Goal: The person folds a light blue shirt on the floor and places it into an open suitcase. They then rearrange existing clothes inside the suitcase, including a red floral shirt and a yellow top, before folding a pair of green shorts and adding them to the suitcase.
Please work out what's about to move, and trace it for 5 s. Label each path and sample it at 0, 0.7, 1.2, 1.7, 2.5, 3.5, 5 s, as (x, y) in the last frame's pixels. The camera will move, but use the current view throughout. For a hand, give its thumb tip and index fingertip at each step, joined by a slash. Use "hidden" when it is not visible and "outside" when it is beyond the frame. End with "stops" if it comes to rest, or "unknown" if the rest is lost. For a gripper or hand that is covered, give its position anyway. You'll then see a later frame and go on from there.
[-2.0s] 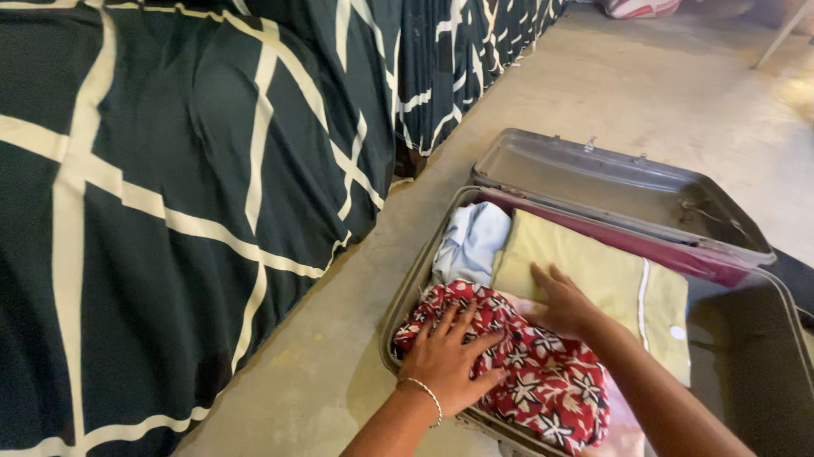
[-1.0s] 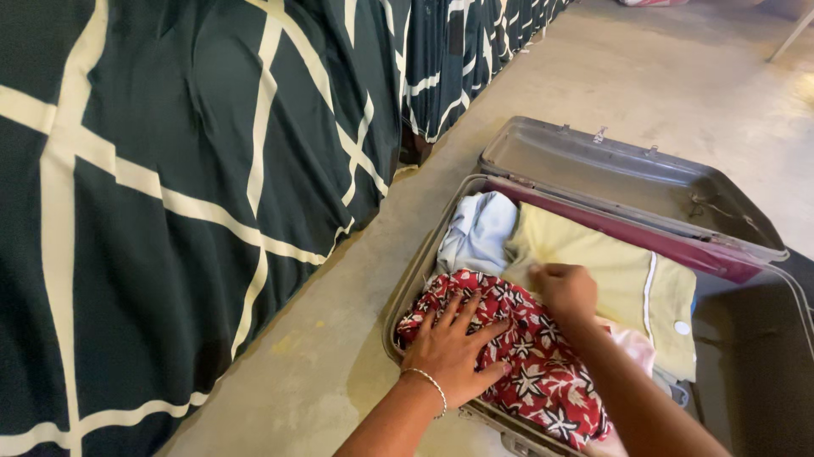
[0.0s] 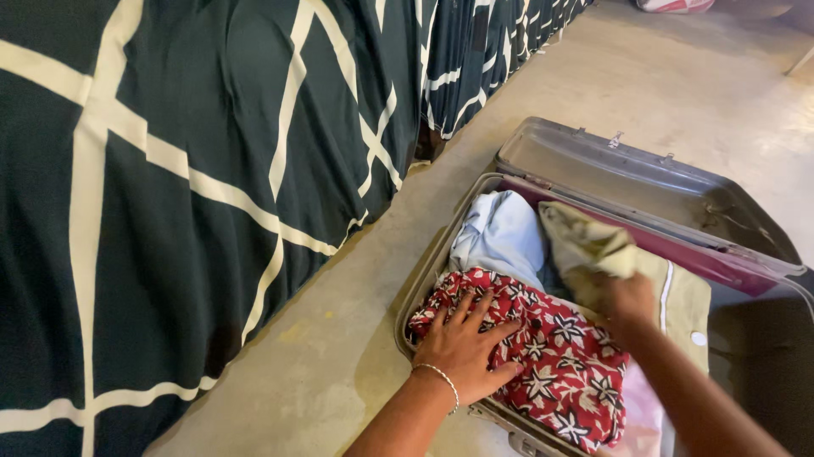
pale yellow top: (630, 279) (566, 273) (590, 269) (566, 270) (558, 271) (552, 257) (552, 257)
left hand: (516, 371)/(515, 323) (519, 372)/(514, 322) (515, 370)/(514, 323) (517, 376)/(515, 328) (517, 365)/(508, 318) (500, 356)/(530, 285) (444, 400)/(519, 322)
right hand: (606, 281)/(604, 280) (512, 278)/(518, 248) (532, 233)/(532, 195) (467, 256)/(471, 236) (463, 250)/(484, 214) (524, 343)/(556, 291) outside/(593, 355)

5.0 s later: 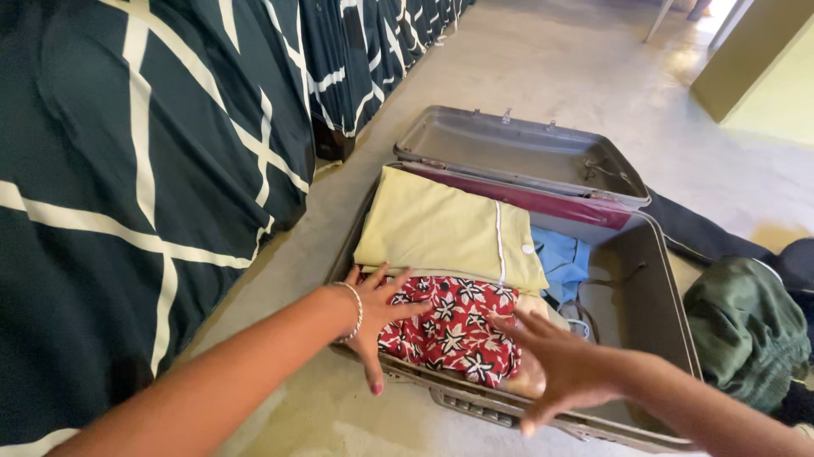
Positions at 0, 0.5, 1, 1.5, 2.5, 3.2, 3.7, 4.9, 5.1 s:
gray hard-shell suitcase: (515, 273) (514, 270) (507, 269) (495, 278) (508, 307) (539, 357) stops
olive green shorts: (747, 330) (747, 330) (747, 330) (747, 330) (747, 330) outside outside outside outside
left hand: (367, 393)/(430, 303) (359, 387)/(435, 318) (392, 363)/(420, 318) (389, 350)/(401, 322) (398, 385)/(395, 334) (424, 456)/(444, 387) outside unknown
right hand: (532, 437)/(493, 314) (538, 437)/(477, 333) (543, 399)/(558, 355) (532, 385)/(554, 369) (545, 415)/(555, 377) outside outside unknown

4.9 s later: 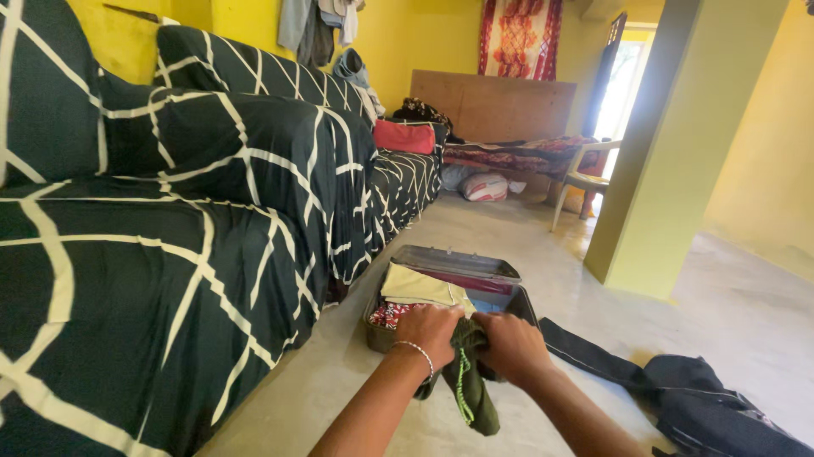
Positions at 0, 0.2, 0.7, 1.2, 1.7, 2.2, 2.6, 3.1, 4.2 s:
olive green shorts: (468, 368) (463, 355) (471, 355) (490, 387) (453, 412) (461, 397) (460, 396) (461, 386) (476, 366)
left hand: (442, 341)/(457, 319) (435, 313)/(452, 282) (444, 313)/(464, 289) (467, 359)/(479, 339) (457, 372)/(463, 346) (480, 343)/(466, 333) (468, 354)/(456, 307) (402, 322)/(437, 302) (416, 290)/(422, 288)
right hand: (476, 353)/(470, 320) (479, 321)/(468, 287) (496, 325)/(479, 289) (511, 375)/(502, 347) (487, 379)/(484, 355) (485, 335)/(472, 344) (485, 329)/(477, 344) (514, 353)/(513, 328) (540, 323)/(533, 313)

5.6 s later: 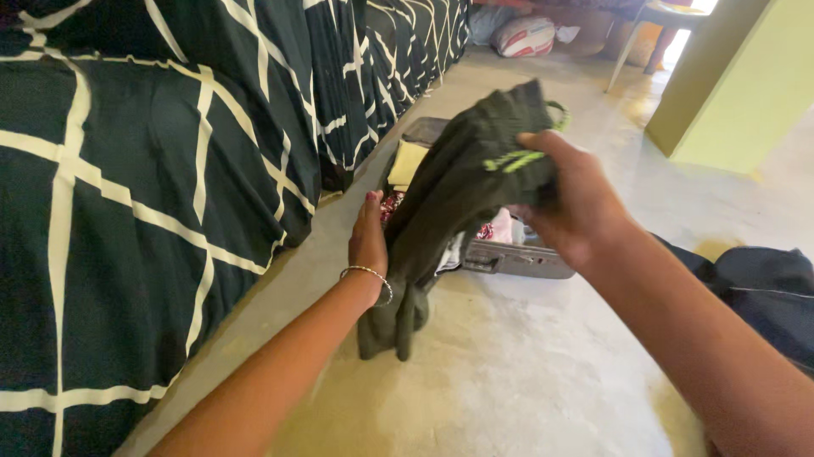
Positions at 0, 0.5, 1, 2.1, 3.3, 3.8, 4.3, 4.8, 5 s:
olive green shorts: (448, 203) (500, 326) (500, 343) (480, 344) (481, 331) stops
left hand: (373, 196)/(382, 195) (454, 328)/(443, 298) (443, 347)/(438, 312) stops
right hand: (534, 151)/(520, 153) (608, 371)/(602, 354) (605, 360)/(605, 355) (590, 365)/(611, 355) (466, 354)/(487, 324) (481, 343)/(503, 311) (484, 394)/(477, 363) (489, 377)/(496, 378) (496, 372)/(501, 367)

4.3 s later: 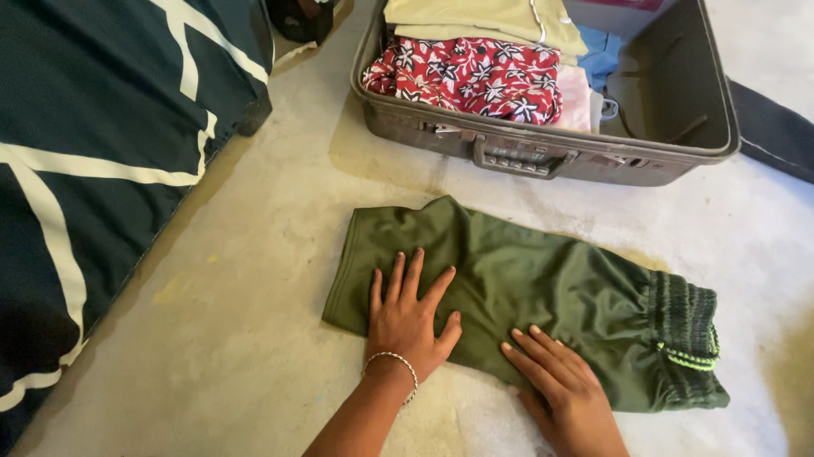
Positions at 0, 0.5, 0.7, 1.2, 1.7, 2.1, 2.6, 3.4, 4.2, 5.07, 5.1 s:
olive green shorts: (521, 301) (521, 301) (521, 301) (521, 301) (521, 301) (521, 301) (510, 300) (529, 308) (527, 312) (469, 299) (469, 299)
left hand: (454, 319)/(448, 270) (455, 316)/(448, 269) (454, 316)/(447, 269) (454, 318)/(447, 270) (439, 320)/(436, 273) (386, 287)/(344, 254) (378, 263)/(361, 244) (458, 283)/(466, 230) (441, 303)/(462, 268) (502, 349)/(495, 292) (501, 348)/(494, 292)
right hand: (516, 385)/(509, 344) (524, 362)/(533, 360) (541, 364)/(546, 352) (547, 345)/(552, 338) (565, 333)/(566, 301) (566, 333)/(563, 301) (563, 332)/(561, 302) (553, 339)/(554, 300) stops

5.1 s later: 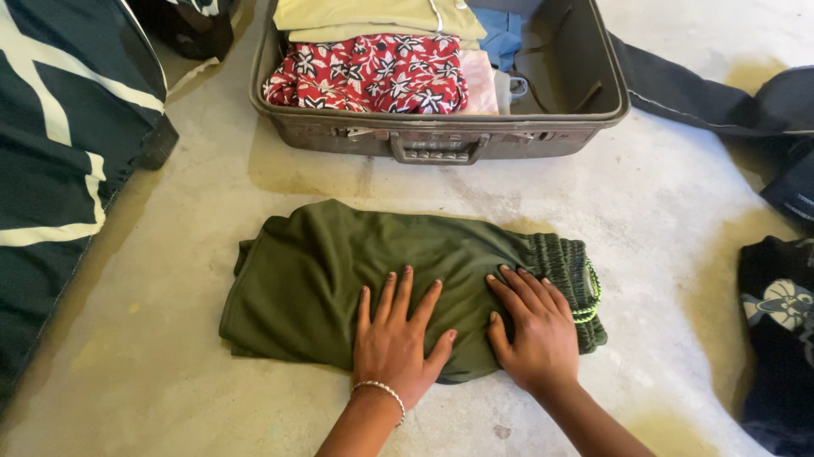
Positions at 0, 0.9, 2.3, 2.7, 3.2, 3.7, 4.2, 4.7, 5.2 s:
olive green shorts: (413, 289) (412, 287) (361, 279) (360, 290) (358, 284) (365, 286) stops
left hand: (450, 332)/(436, 278) (440, 329)/(434, 282) (439, 332)/(429, 287) (445, 338)/(430, 289) (427, 333)/(424, 299) (292, 298)/(249, 256) (302, 288)/(259, 269) (302, 280)/(260, 239) (293, 278)/(239, 247)
right hand: (494, 315)/(492, 276) (550, 309)/(586, 278) (439, 301)/(448, 273) (463, 268)/(453, 251) (437, 282)/(434, 251) (452, 281)/(443, 256) stops

